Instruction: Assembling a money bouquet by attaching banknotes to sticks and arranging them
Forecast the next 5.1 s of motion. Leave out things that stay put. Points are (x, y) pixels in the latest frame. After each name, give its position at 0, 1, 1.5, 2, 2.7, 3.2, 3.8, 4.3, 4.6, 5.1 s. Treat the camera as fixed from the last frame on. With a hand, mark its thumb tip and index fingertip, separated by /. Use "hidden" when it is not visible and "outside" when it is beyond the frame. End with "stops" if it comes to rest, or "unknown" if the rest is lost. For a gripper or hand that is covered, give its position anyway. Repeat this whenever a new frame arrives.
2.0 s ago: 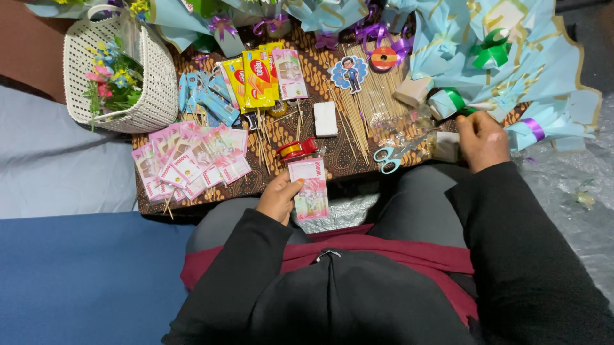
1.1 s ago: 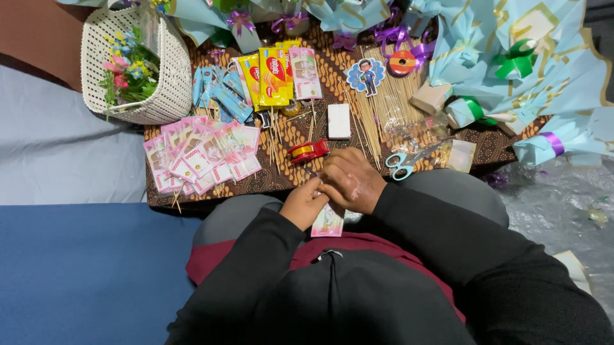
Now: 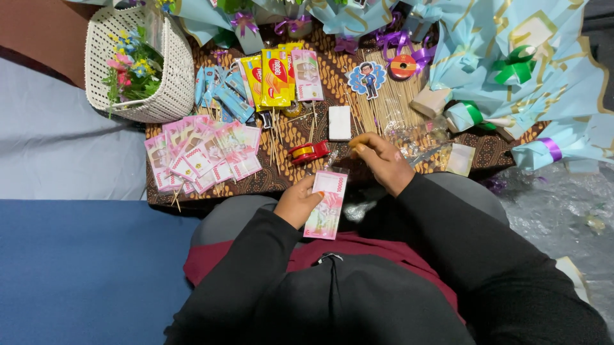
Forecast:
pink banknote in clear sleeve: (325, 205) (326, 207) (331, 200) (334, 206) (337, 207) (338, 206) (331, 204) (328, 199) (332, 210) (337, 197)
left hand: (321, 197)/(327, 179) (324, 199)/(329, 183) (325, 191)/(327, 177) (320, 183)/(325, 169) (322, 183)/(326, 169) (319, 185)/(325, 172) (313, 182)/(319, 173) (316, 180)/(320, 170) stops
right hand: (358, 149)/(349, 145) (362, 149)/(357, 150) (341, 166)/(338, 161) (337, 184)/(328, 164) (345, 189)/(333, 186) (342, 192)/(331, 188) (339, 192)/(326, 186) (340, 176)/(337, 169) (337, 180)/(342, 186) (332, 185)/(337, 187)

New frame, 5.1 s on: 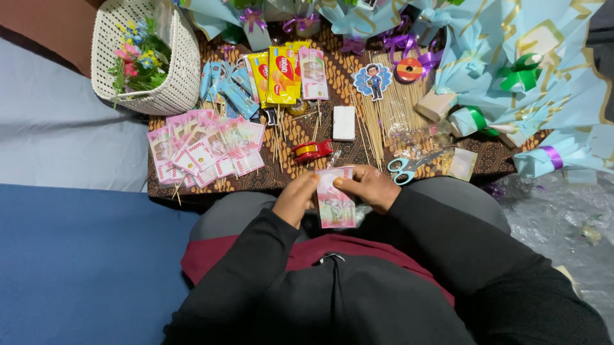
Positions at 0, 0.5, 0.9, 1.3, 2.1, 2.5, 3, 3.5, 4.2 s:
pink banknote in clear sleeve: (336, 197) (335, 206) (338, 215) (336, 206) (334, 215) (336, 213) (331, 177) (319, 179) (354, 151)
left hand: (319, 179)/(322, 172) (335, 189)/(330, 201) (323, 182)/(332, 189) (317, 177)/(325, 188) (332, 196)/(318, 208) (323, 181)/(331, 185) (291, 161)/(324, 174) (319, 182)/(318, 165) (319, 180)/(323, 180)
right hand: (332, 184)/(337, 187) (338, 181)/(344, 191) (336, 179)/(339, 190) (331, 192)/(332, 195) (338, 176)/(340, 183) (336, 180)/(340, 188) (345, 187)/(334, 178) (339, 171)/(334, 163) (360, 146)/(364, 146)

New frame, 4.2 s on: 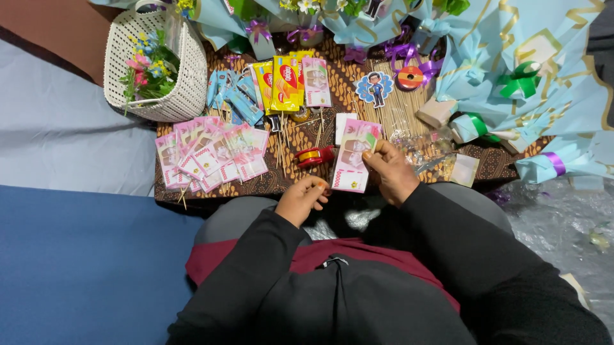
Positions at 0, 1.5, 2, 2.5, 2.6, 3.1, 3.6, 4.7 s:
pink banknote in clear sleeve: (356, 156) (336, 203) (337, 197) (340, 214) (342, 215) (348, 187) (368, 124) (371, 114)
left hand: (322, 185)/(326, 185) (334, 176)/(323, 194) (335, 181)/(324, 201) (332, 195)/(336, 207) (333, 195)/(337, 207) (322, 187)/(331, 187) (312, 164)/(310, 159) (318, 169)/(317, 147)
right hand: (361, 151)/(365, 151) (335, 184)/(326, 166) (354, 168)/(347, 148) (340, 194)/(344, 199) (342, 192)/(345, 197) (359, 168)/(358, 168) (390, 146)/(379, 134) (390, 136)/(392, 115)

